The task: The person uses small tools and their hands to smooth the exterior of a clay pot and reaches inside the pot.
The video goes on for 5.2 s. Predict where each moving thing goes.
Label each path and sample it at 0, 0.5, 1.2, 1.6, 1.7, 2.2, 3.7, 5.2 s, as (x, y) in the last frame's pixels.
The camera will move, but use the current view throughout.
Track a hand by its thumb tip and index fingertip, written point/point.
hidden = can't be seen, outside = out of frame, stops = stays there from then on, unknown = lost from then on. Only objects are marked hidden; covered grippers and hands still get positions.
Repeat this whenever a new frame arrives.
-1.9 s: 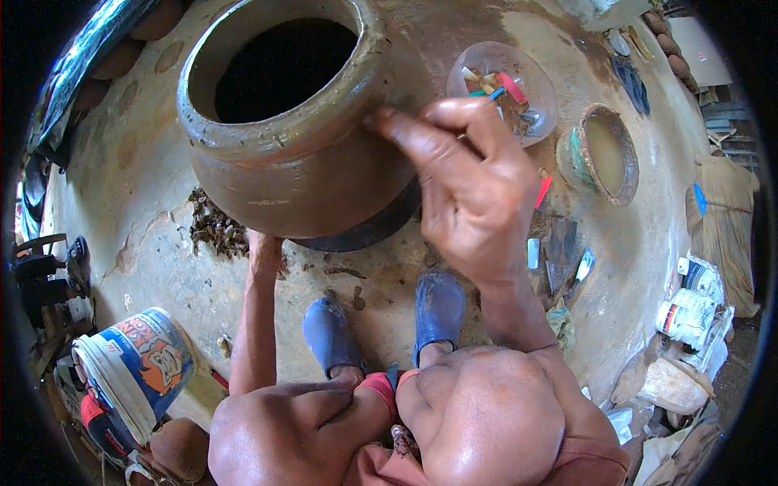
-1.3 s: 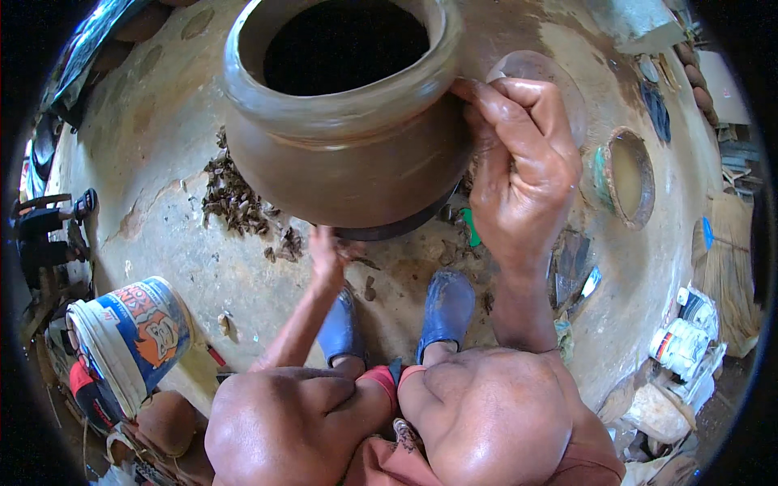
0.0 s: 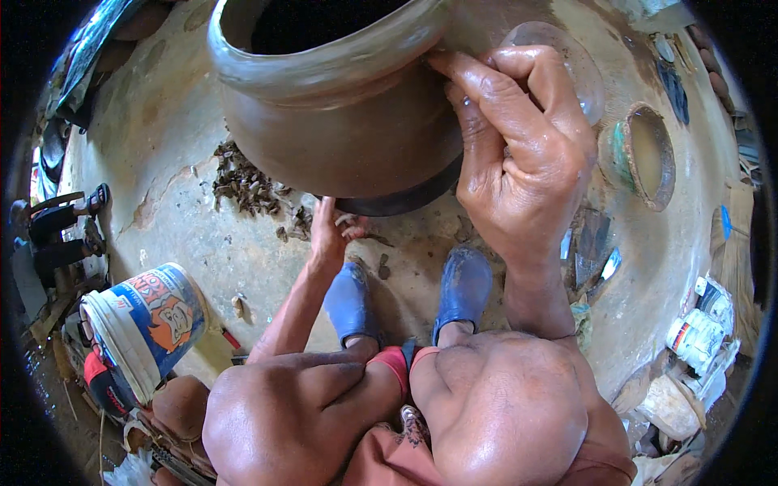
brown clay pot: (340, 92) (315, 83) (327, 84) (342, 83) (329, 81) (358, 90) (332, 83) (301, 87)
black pottery turntable: (401, 197) (368, 204) (405, 190) (424, 189) (413, 187) (404, 199) (428, 187) (435, 112)
small gray scraper: hidden (404, 80) (472, 34) (467, 79) (447, 81) (481, 78) (486, 84) (470, 122)
left hand: (330, 192)/(345, 195) (310, 183)/(320, 177) (304, 165)/(300, 156) (307, 169)/(317, 166) (292, 163)/(297, 155) (312, 181)/(322, 182) (375, 209)/(390, 217) (329, 194)/(339, 191)
right hand: (468, 85)/(450, 62) (434, 121)/(420, 91) (516, 65)/(503, 38) (504, 103)/(488, 76) (488, 112)/(477, 84) (513, 106)/(502, 81) (505, 104)/(506, 83) (473, 145)/(481, 128)

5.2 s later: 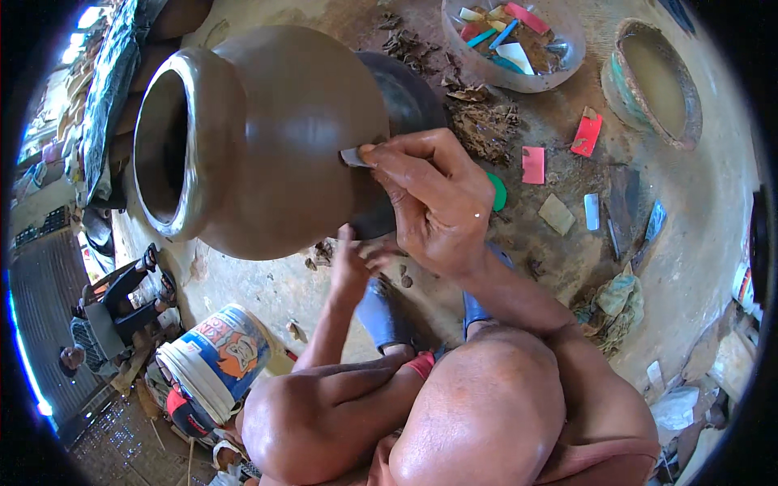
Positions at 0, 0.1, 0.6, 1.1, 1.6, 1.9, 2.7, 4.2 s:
brown clay pot: (265, 142) (248, 152) (271, 137) (287, 125) (283, 119) (274, 126) (275, 129) (245, 167)
black pottery turntable: (401, 109) (385, 111) (397, 202) (396, 205) (415, 173) (401, 191) (401, 197) (378, 109)
small gray scraper: (353, 157) (330, 166) (345, 136) (306, 156) (340, 66) (320, 126) (358, 158) (352, 144)
left hand: (324, 227)/(339, 218) (288, 223)/(300, 204) (311, 226)/(326, 221) (309, 218)/(315, 213) (287, 212)/(292, 203) (317, 226)/(331, 218) (320, 221)/(344, 217) (352, 233)/(374, 229)
right hand: (373, 174)/(359, 161) (366, 174)/(349, 160) (385, 151)/(358, 135) (350, 164)/(327, 154) (377, 94)/(354, 78) (356, 132)/(341, 117) (382, 177)/(372, 159) (386, 153)/(377, 134)

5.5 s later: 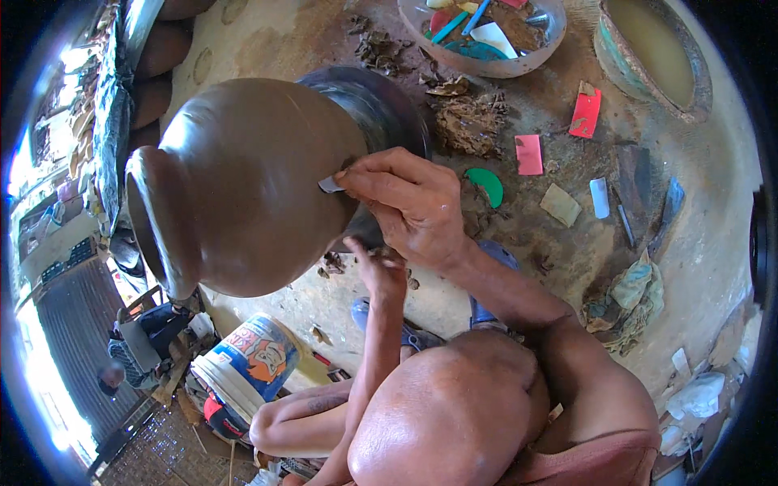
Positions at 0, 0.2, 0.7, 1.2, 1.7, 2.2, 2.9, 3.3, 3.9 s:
black pottery turntable: (379, 119) (390, 117) (386, 114) (368, 120) (384, 126) (381, 175) (365, 180) (372, 175) (374, 120)
small gray scraper: (331, 183) (343, 177) (326, 185) (299, 208) (316, 212) (357, 94) (335, 148) (350, 152) (348, 160)
left hand: (354, 232)/(371, 217) (323, 233)/(345, 223) (324, 230)/(344, 213) (339, 229)/(341, 215) (317, 221)/(329, 208) (296, 210)/(310, 199) (300, 230)/(315, 217) (313, 222)/(334, 208) (322, 234)/(334, 221)
right hand: (373, 189)/(356, 175) (374, 192)/(356, 175) (358, 192)/(344, 179) (344, 205)/(330, 192) (353, 223)/(337, 207) (375, 107)/(366, 94) (363, 156)/(353, 143) (386, 158)/(366, 146) (385, 167)/(360, 155)

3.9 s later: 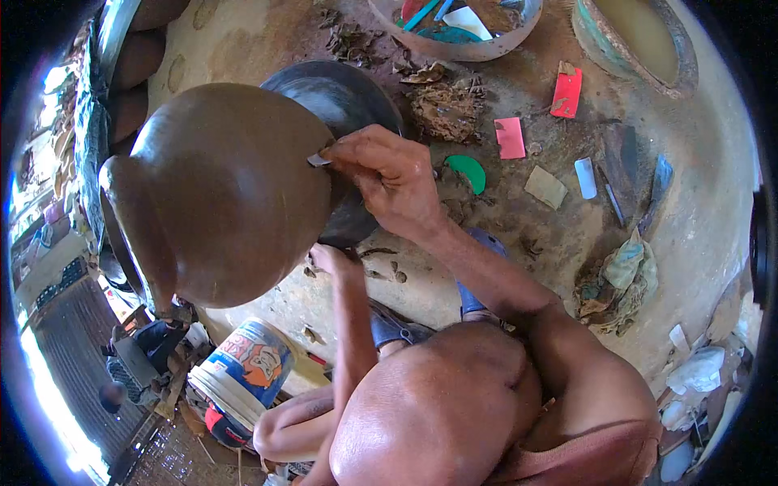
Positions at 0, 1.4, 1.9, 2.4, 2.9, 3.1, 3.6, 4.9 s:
brown clay pot: (219, 196) (222, 200) (213, 198) (218, 204) (215, 199) (231, 190) (233, 186) (226, 189)
small gray scraper: (317, 159) (333, 152) (328, 158) (332, 156) (325, 156) (341, 151) (340, 146) (320, 153)
left hand: (302, 235)/(314, 221) (286, 235)/(294, 223) (286, 227)/(297, 214) (287, 234)/(299, 225) (290, 232)/(299, 217) (350, 234)/(374, 220) (352, 229)/(374, 215) (299, 230)/(313, 216)
right hand: (357, 163)/(329, 153) (369, 160)/(340, 151) (363, 167)/(336, 156) (373, 163)/(345, 151) (351, 165)/(329, 156) (365, 161)/(344, 151) (367, 154)/(348, 143) (344, 169)/(328, 151)

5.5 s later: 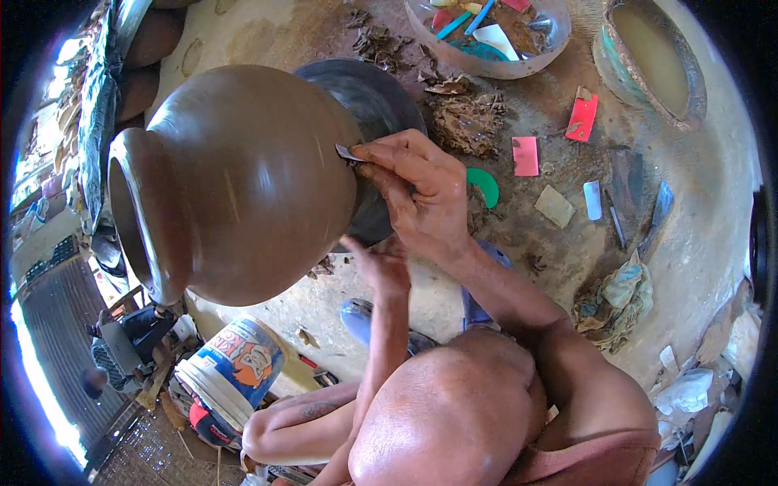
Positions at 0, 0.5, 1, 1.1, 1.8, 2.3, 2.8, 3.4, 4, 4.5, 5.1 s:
black pottery turntable: (377, 112) (381, 109) (375, 112) (385, 109) (374, 108) (380, 115) (386, 118) (388, 134) (382, 151) (368, 168) (374, 176)
small gray scraper: (348, 153) (349, 147) (331, 166) (347, 158) (324, 164) (319, 189) (324, 192) (353, 193) (442, 104) (352, 119) (363, 122)
left hand: (342, 234)/(358, 215) (356, 230)/(366, 213) (356, 232)/(370, 214) (360, 229)/(379, 213) (302, 226)/(320, 207) (316, 229)/(333, 212) (313, 225)/(324, 211) (301, 219)/(311, 207) (277, 227)/(286, 212) (335, 236)/(353, 224) (350, 236)/(377, 231)
right hand: (369, 173)/(359, 156) (370, 167)/(360, 148) (366, 177)/(350, 159) (373, 172)/(358, 155) (358, 179)/(340, 159) (355, 193)/(340, 178) (357, 200)/(344, 184) (395, 196)/(379, 181) (454, 102)/(450, 92) (375, 128)/(368, 121) (383, 135)/(376, 126)

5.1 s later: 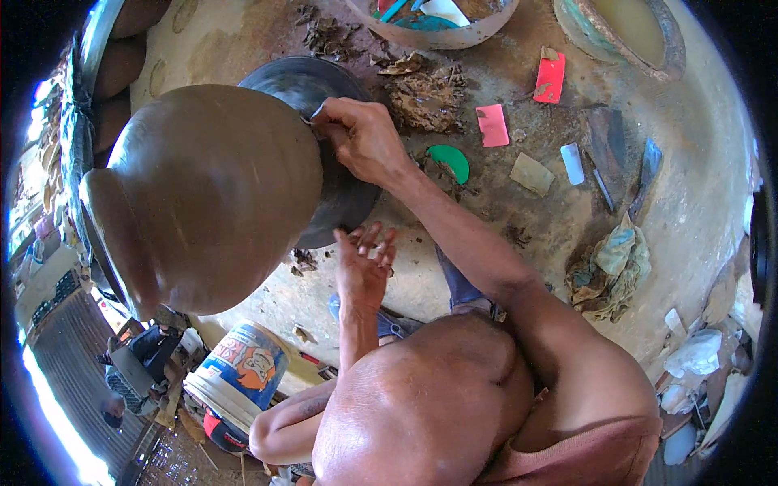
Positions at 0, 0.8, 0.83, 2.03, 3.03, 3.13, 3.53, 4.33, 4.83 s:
brown clay pot: (204, 200) (192, 203) (193, 203) (187, 195) (184, 200) (188, 197) (187, 198) (191, 202) (188, 196)
black pottery turntable: (338, 170) (322, 180) (323, 181) (310, 181) (308, 182) (311, 178) (309, 124) (316, 180) (312, 168)
small gray scraper: (308, 120) (297, 125) (298, 125) (303, 135) (289, 124) (302, 139) (313, 148) (304, 143) (302, 154)
left hand: (322, 234)/(350, 223) (293, 232)/(312, 223) (306, 229)/(327, 220) (256, 227)/(274, 211) (247, 212)/(259, 199) (254, 212)/(265, 198) (258, 212)/(269, 198) (261, 228)/(273, 215) (261, 235)/(280, 219)
right hand: (330, 129)/(321, 122) (322, 142)/(309, 127) (322, 141)/(311, 127) (324, 151)/(316, 138) (313, 134)/(303, 126) (323, 146)/(313, 138) (334, 160)/(323, 148) (333, 145)/(322, 136) (329, 164)/(314, 154)

